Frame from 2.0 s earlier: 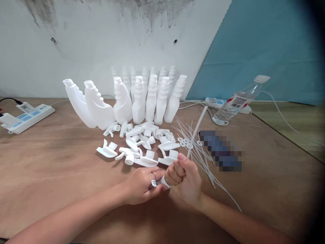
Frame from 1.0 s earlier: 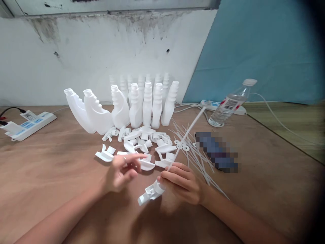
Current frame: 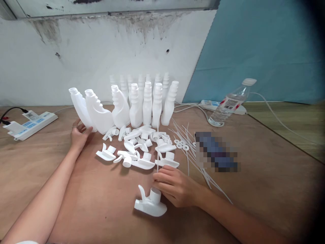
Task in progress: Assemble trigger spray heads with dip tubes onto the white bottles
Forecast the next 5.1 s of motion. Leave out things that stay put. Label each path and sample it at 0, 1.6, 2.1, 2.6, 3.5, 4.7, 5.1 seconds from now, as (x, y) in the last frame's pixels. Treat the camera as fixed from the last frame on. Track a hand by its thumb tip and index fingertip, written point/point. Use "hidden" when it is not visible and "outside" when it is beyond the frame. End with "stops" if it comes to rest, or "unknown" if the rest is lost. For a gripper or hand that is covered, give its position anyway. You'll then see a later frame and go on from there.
white trigger spray head with dip tube: (151, 205) (184, 188) (210, 181) (248, 170) (183, 114) (160, 134) (161, 132)
white plastic bottle: (82, 110) (62, 119) (97, 130) (102, 131) (160, 165) (153, 177) (153, 178)
left hand: (92, 128)/(80, 119) (86, 130)/(59, 123) (100, 139)/(93, 125) (104, 141)/(99, 125) (162, 182)/(147, 147) (151, 131)/(157, 121) (152, 127)/(156, 116)
right hand: (160, 186)/(155, 188) (175, 180)/(174, 181) unknown

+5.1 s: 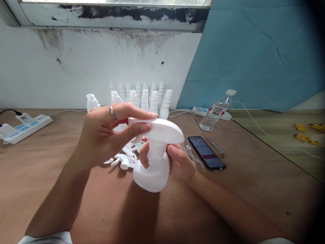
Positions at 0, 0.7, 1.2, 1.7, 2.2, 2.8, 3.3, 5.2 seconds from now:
white trigger spray head with dip tube: (159, 131) (159, 141) (158, 140) (159, 143) (160, 145) (159, 146) (160, 147) hidden
left hand: (152, 127)/(155, 118) (149, 137)/(156, 128) (149, 138)/(154, 128) (147, 140)/(155, 134) (147, 139)/(155, 135) (147, 142)/(156, 136) (146, 143)/(154, 139) unknown
right hand: (170, 146)/(143, 148) (167, 157)/(144, 141) (159, 161)/(150, 142) (157, 165)/(150, 147) (156, 164)/(152, 144) (163, 162)/(150, 145) (156, 167)/(156, 154) (132, 180)/(122, 164)

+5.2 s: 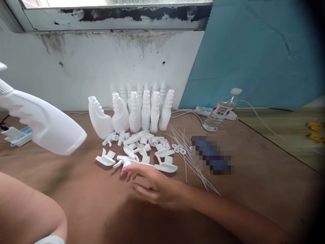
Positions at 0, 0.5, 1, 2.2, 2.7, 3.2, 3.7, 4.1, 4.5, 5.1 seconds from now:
white trigger spray head with dip tube: hidden hidden (11, 99) (2, 99) (19, 103) stops
white plastic bottle: hidden hidden (46, 126) (39, 126) (42, 128) stops
white trigger spray head: (106, 159) (106, 159) (106, 159) (106, 159) (106, 159) (107, 159) (132, 160) (149, 179) stops
small white ring gasket: hidden hidden hidden hidden hidden hidden hidden (181, 148) (151, 177) (151, 176)
right hand: (133, 184)/(123, 168) (130, 199)/(119, 192) (129, 197)/(119, 186) (129, 196)/(119, 186) (157, 170)/(149, 172) (178, 148)/(173, 145) (176, 146)/(173, 145) (174, 146)/(173, 148) (158, 179)/(154, 180) (156, 181)/(152, 180)

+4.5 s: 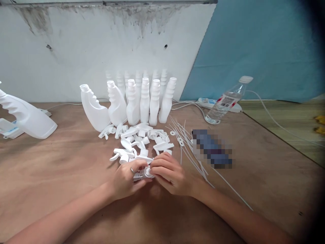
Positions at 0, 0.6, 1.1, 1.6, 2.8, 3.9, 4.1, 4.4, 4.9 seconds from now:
thin white dip tube: hidden hidden hidden hidden (192, 113) (204, 146) (199, 148) (219, 190) (153, 142)
left hand: (148, 178)/(148, 166) (148, 177)/(152, 173) (147, 178)/(153, 175) (148, 176)/(150, 175) (147, 177)/(152, 171) (151, 179)/(155, 168) (152, 181)/(157, 168) (152, 182)/(156, 173) (152, 178)/(154, 167)
right hand: (156, 173)/(152, 175) (153, 176)/(149, 175) (155, 175)/(148, 176) (183, 138)/(180, 140) (185, 131)/(185, 136) (157, 167)/(153, 170) (157, 167)/(154, 171) (156, 171)/(151, 177) (156, 168)/(154, 161)

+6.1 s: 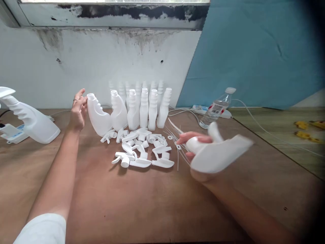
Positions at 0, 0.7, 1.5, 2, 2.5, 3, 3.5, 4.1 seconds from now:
white plastic bottle: (100, 118) (96, 127) (128, 149) (149, 170) (147, 165) (145, 167) (145, 169) (144, 170)
white trigger spray head: hidden (278, 74) (191, 102) (157, 127) (157, 128) (148, 133) (148, 137) (146, 136)
thin white dip tube: hidden (176, 99) (161, 122) hidden hidden hidden hidden hidden
left hand: (84, 96)/(84, 91) (117, 121)/(112, 104) (151, 148)/(142, 128) (168, 162)/(141, 129) (141, 131)/(143, 117) (133, 134)/(135, 125) (130, 138)/(131, 132) (128, 137)/(130, 133)

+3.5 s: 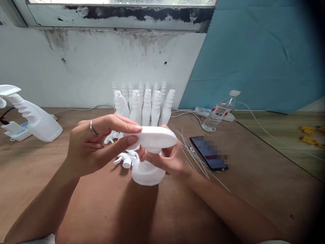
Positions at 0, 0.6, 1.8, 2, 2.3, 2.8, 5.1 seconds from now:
white plastic bottle: (149, 170) (147, 171) (148, 172) (148, 172) (148, 173) (149, 173) (50, 125)
white trigger spray head: (153, 138) (151, 137) (153, 140) (153, 140) (153, 141) (153, 140) (16, 93)
left hand: (136, 139)/(137, 132) (134, 138)/(137, 133) (132, 143)/(138, 137) (132, 144)/(138, 137) (132, 143)/(137, 137) (109, 130)/(138, 132) (13, 89)/(11, 94)
right hand: (147, 158)/(154, 144) (143, 157)/(146, 137) (150, 158)/(150, 146) (156, 156)/(147, 146) (146, 157)/(152, 149) (148, 160)/(136, 151) (122, 192)/(112, 193)

